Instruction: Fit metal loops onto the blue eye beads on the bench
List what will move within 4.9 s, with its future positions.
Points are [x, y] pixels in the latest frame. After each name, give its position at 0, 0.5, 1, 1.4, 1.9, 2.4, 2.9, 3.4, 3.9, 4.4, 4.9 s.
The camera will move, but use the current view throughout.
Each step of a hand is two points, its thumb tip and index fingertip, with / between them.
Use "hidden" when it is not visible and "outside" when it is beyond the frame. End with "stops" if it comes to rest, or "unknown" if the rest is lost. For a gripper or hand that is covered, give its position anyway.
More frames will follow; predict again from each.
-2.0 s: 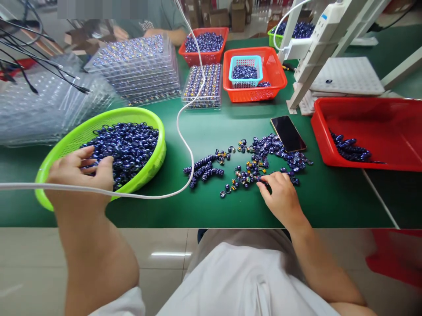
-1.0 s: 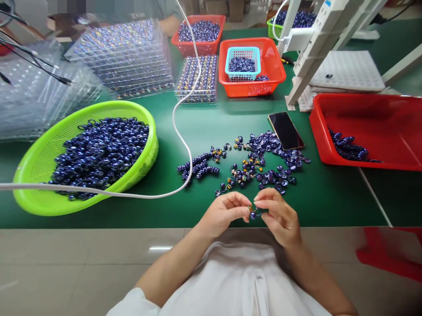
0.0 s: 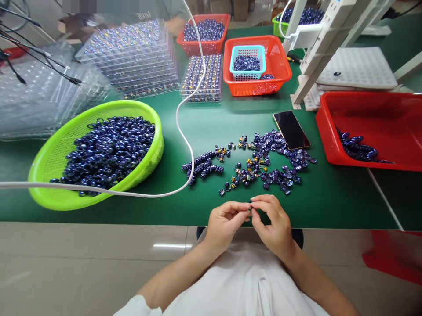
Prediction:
small blue ring: hidden hidden [243, 199] [247, 197] [253, 205] hidden hidden hidden hidden hidden hidden
left hand: [251, 211]/[249, 209] [224, 199]/[225, 189] [240, 203]/[245, 201] [251, 201]/[250, 194] [253, 211]/[261, 203] [250, 212]/[260, 205] [251, 212]/[257, 203] [247, 201]/[246, 198] [252, 205]/[251, 203] [254, 209]/[256, 200] [253, 205]/[253, 204]
right hand: [255, 211]/[252, 207] [260, 210]/[259, 212] [255, 213]/[251, 215] [259, 217]/[256, 218] [259, 206]/[259, 210] [257, 207]/[259, 212] [253, 204]/[259, 208] [257, 203]/[255, 201] [256, 210]/[252, 210] [258, 203]/[258, 206] [264, 212]/[253, 209]

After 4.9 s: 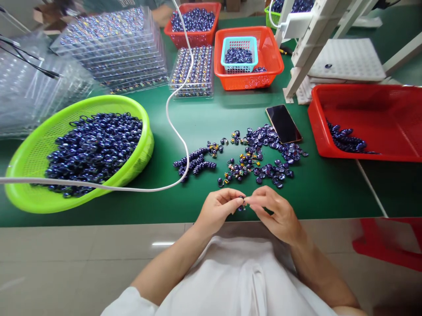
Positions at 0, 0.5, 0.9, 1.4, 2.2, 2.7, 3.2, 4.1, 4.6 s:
blue eye bead with metal loop: [243, 205] [248, 204] [246, 206] [248, 206] [250, 207] [245, 197] [245, 200] [241, 204] [248, 208]
blue bead cap: hidden hidden hidden hidden hidden [277, 184] [250, 201] [244, 201] [248, 203]
left hand: [246, 199]/[245, 199] [248, 200]/[248, 197] [246, 203]/[249, 199] [245, 204]/[250, 198] [246, 206]/[251, 203] [246, 194]/[247, 192] [246, 196]/[247, 191] [240, 203]/[246, 195] [244, 208]/[249, 202]
right hand: [256, 206]/[245, 203] [256, 206]/[251, 201] [255, 205]/[248, 199] [255, 203]/[249, 199] [254, 202]/[251, 206] [281, 187]/[279, 183] [252, 206]/[249, 202] [247, 204]/[245, 199] [248, 206]/[245, 198]

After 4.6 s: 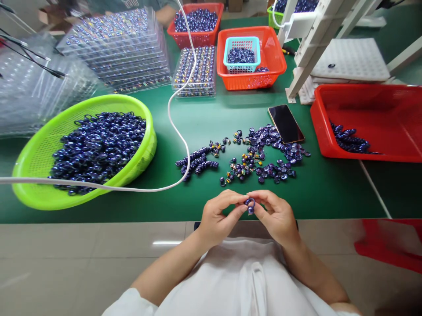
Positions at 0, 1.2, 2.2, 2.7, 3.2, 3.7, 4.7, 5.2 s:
blue eye bead with metal loop: [251, 207] [251, 206] [252, 209] [251, 209] [228, 206] hidden hidden hidden
stacks of blue rings: [196, 162] [196, 162] [196, 162] [196, 162] [196, 162] [196, 162] [209, 162] [200, 162]
pile of blue and gold eye beads: [243, 162] [243, 162] [243, 162] [243, 162] [243, 162] [243, 162] [233, 164] [231, 168]
blue bead cap: [250, 202] [251, 202] [255, 202] [251, 209] [229, 205] hidden hidden hidden
left hand: [246, 207]/[252, 201] [247, 204]/[253, 199] [252, 204]/[251, 200] [258, 218]/[259, 206] [236, 216]/[234, 193] [106, 149]/[76, 137] [213, 169]/[214, 163] [204, 169]/[205, 163]
right hand: [250, 205]/[248, 197] [254, 202]/[249, 202] [255, 206]/[251, 199] [253, 213]/[247, 210] [238, 213]/[227, 196] [245, 204]/[237, 196] [229, 153]/[221, 147] [226, 157]/[220, 156]

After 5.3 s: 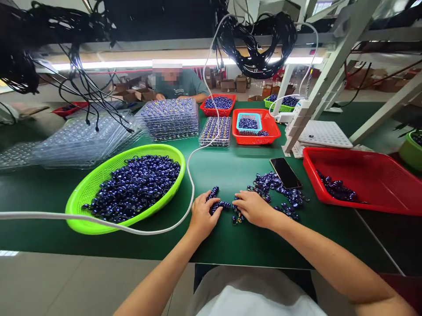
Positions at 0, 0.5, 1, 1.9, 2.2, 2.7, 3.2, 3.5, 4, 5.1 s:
blue eye bead with metal loop: hidden hidden hidden [266, 227] [264, 228] [266, 232] [267, 227] [264, 233] [267, 248] [259, 245]
stacks of blue rings: [216, 201] [222, 207] [220, 207] [224, 204] stops
pile of blue and gold eye beads: [239, 211] [244, 206] [247, 205] stops
left hand: [219, 206]/[220, 200] [229, 216]/[227, 202] [222, 215]/[220, 203] [245, 233]/[243, 214] [260, 233]/[261, 217] [249, 249]/[249, 240] [264, 238]/[262, 226] [262, 234]/[266, 235] [267, 250]/[266, 241] [256, 247]/[260, 245]
right hand: [239, 207]/[232, 205] [255, 218]/[247, 208] [265, 219]/[259, 214] [270, 222]/[267, 219] [266, 226]/[264, 221] [273, 231]/[269, 228] [273, 226]/[273, 223] [269, 232]/[269, 228] [275, 254]/[265, 236] [264, 248]/[261, 244]

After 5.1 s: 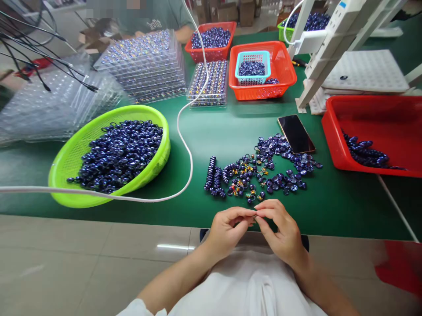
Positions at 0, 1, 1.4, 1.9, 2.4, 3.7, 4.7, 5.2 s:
small blue ring: hidden [222, 199] [220, 202] [250, 202] [251, 205] [256, 209] hidden hidden
left hand: [251, 219]/[256, 216] [224, 199]/[226, 198] [222, 203]/[226, 201] [252, 207]/[249, 193] [255, 210]/[254, 199] [258, 215]/[260, 207] [256, 208]/[258, 202] [253, 209]/[254, 205]
right hand: [261, 219]/[257, 217] [262, 215]/[260, 216] [263, 216]/[261, 218] [260, 221]/[255, 221] [261, 223]/[257, 222] [260, 210]/[261, 213] [259, 207]/[259, 208] [263, 217]/[261, 213]

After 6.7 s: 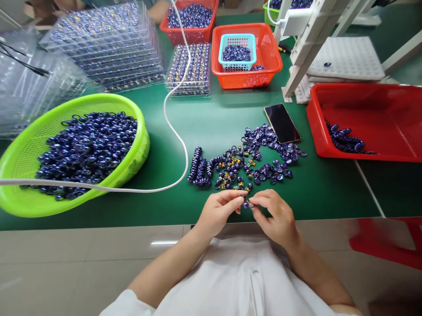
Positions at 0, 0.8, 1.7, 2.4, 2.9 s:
blue eye bead with metal loop: [247, 204] [245, 204] [247, 207] [249, 208] [241, 197]
right hand: [255, 207]/[251, 203] [253, 205]/[246, 198] [253, 203]/[248, 203] [269, 193]/[266, 192] [269, 190]/[265, 186]

